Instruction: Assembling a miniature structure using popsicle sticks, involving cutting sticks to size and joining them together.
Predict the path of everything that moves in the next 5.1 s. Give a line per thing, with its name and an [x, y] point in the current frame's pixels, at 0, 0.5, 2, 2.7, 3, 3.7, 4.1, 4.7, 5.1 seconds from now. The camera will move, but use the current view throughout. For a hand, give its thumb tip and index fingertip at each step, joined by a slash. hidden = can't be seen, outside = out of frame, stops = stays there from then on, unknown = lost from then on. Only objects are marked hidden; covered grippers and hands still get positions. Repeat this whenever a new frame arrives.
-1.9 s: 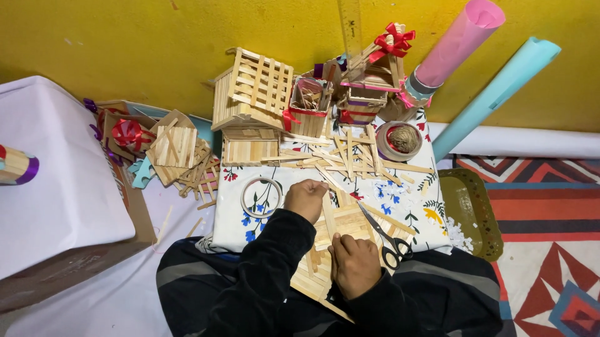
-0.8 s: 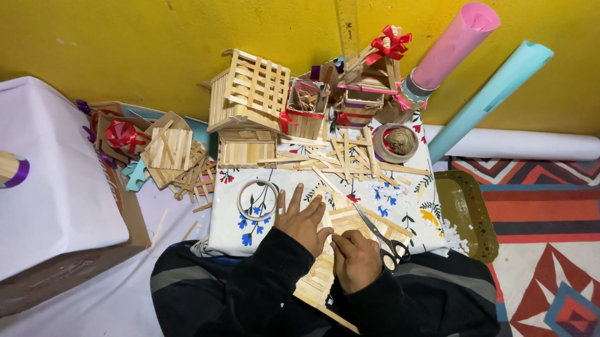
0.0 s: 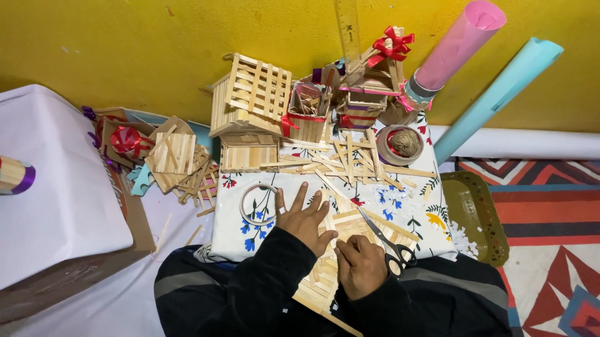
house-shaped popsicle stick panel: [337, 243] [346, 250] [399, 273] [355, 275] [362, 283] [358, 290] stops
black-handled scissors: [390, 244] [385, 234] [426, 226] stops
single popsicle stick: hidden hidden hidden [376, 228] [367, 220] [360, 217] stops
left hand: [333, 232]/[324, 204] [336, 230]/[313, 184] [379, 269]/[364, 240] [360, 227]/[366, 211] [354, 228]/[356, 219] [350, 223]/[352, 221] stops
right hand: [338, 248]/[339, 245] [379, 241]/[387, 234] [408, 295]/[400, 276] [392, 246]/[381, 246] [372, 237]/[375, 212] [368, 236]/[366, 225] [370, 237]/[367, 231] [367, 237]/[363, 236] [369, 236]/[363, 227]

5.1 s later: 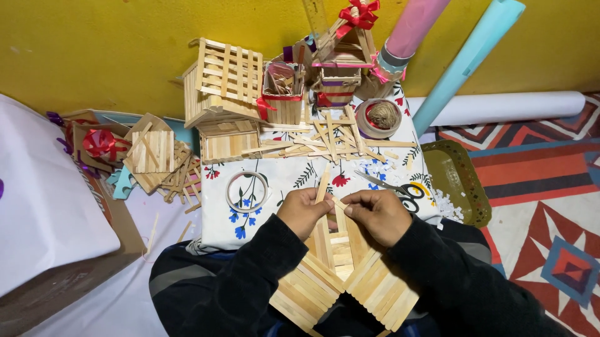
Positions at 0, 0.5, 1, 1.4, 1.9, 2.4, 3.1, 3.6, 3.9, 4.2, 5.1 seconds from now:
house-shaped popsicle stick panel: [342, 268] [344, 265] [350, 262] [375, 245] [373, 244] [368, 248] [374, 212] [349, 208] [347, 208] stops
single popsicle stick: [323, 186] [325, 186] [319, 173] [323, 185] [321, 190] [321, 190] [321, 190] hidden hidden hidden hidden
left hand: [329, 203]/[332, 201] [329, 201]/[332, 199] [320, 183]/[330, 183] [312, 196]/[309, 183] [307, 172]/[308, 176] [333, 221]/[338, 203] [353, 245]/[351, 212] [295, 201]/[289, 188] [296, 200]/[284, 187] stops
right hand: [349, 212]/[342, 204] [350, 201]/[348, 200] [363, 231]/[356, 221] [398, 224]/[389, 203] [404, 207]/[397, 189] [394, 205]/[388, 193] [351, 272]/[358, 239] [339, 227]/[344, 218] [335, 223]/[338, 215] [335, 222]/[338, 215] [335, 220]/[334, 218]

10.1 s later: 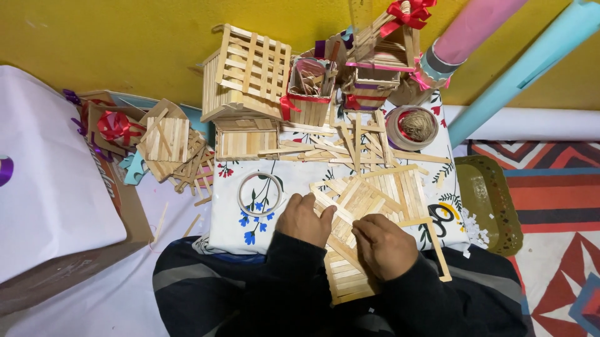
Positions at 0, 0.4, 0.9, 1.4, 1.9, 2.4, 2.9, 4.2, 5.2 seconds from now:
single popsicle stick: hidden hidden hidden hidden hidden hidden hidden [294, 191] [358, 197]
left hand: [331, 209]/[309, 198] [329, 207]/[308, 199] [318, 210]/[301, 191] [319, 207]/[308, 197] [320, 201]/[309, 193] [328, 202]/[310, 195] [345, 210]/[310, 197] [279, 197]/[279, 190] [305, 187]/[305, 176]
right hand: [357, 229]/[356, 225] [365, 223]/[359, 219] [357, 236]/[354, 226] [359, 242]/[356, 227] [360, 246]/[355, 225] [362, 245]/[356, 227] [361, 249]/[356, 220] [388, 290]/[379, 256] [388, 229]/[388, 218]

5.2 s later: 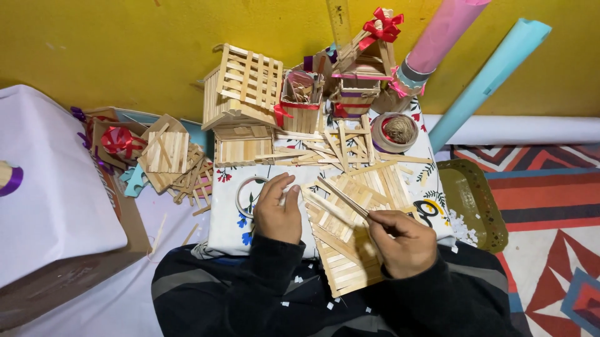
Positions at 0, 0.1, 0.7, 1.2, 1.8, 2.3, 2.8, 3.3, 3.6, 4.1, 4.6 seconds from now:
black-handled scissors: [419, 212] [419, 212] [419, 212] [419, 212] [419, 212] [421, 210] [422, 209] [424, 207] [427, 206] [445, 217] [491, 209]
single popsicle stick: [343, 198] [343, 196] [327, 207] [315, 217] [312, 222] [301, 216] [293, 225] [348, 229] [354, 224] [364, 216] [373, 209]
single popsicle stick: hidden hidden hidden [332, 175] [337, 214] [380, 190] [378, 209] stops
left hand: [295, 191]/[294, 181] [295, 189]/[292, 180] [326, 214]/[330, 204] [315, 225]/[317, 218] [321, 227]/[317, 220] [297, 224]/[307, 229] [293, 232]/[299, 223] [344, 217]/[336, 215] [364, 216]/[349, 212] [365, 239]/[353, 213] [354, 228]/[352, 215]
right hand: [371, 225]/[371, 216] [368, 225]/[368, 217] [357, 230]/[354, 218] [354, 175]/[354, 171] [334, 212]/[332, 202] [381, 191]/[378, 192] [391, 189]/[390, 186] [431, 212]/[427, 196] [426, 213]/[424, 200] [456, 210]/[450, 212] [498, 240]/[495, 210]

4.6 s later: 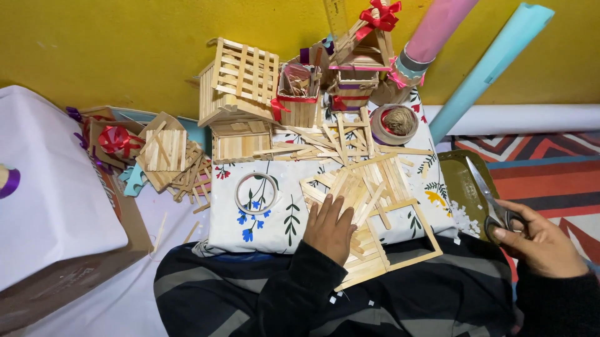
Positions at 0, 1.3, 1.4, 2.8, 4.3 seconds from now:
black-handled scissors: [491, 203] [376, 234] [375, 231] [350, 264] [344, 261]
roll of white tape: [257, 194] [320, 235] [314, 239] [298, 234] [295, 228]
left hand: [352, 225]/[350, 212] [333, 267]/[334, 252] [331, 265]/[332, 246] [324, 250]/[319, 237] [319, 245]/[315, 236]
right hand: [498, 235]/[496, 205] [352, 259]/[358, 228] [350, 256]/[355, 229] [342, 302]/[333, 269] [336, 302]/[336, 269]

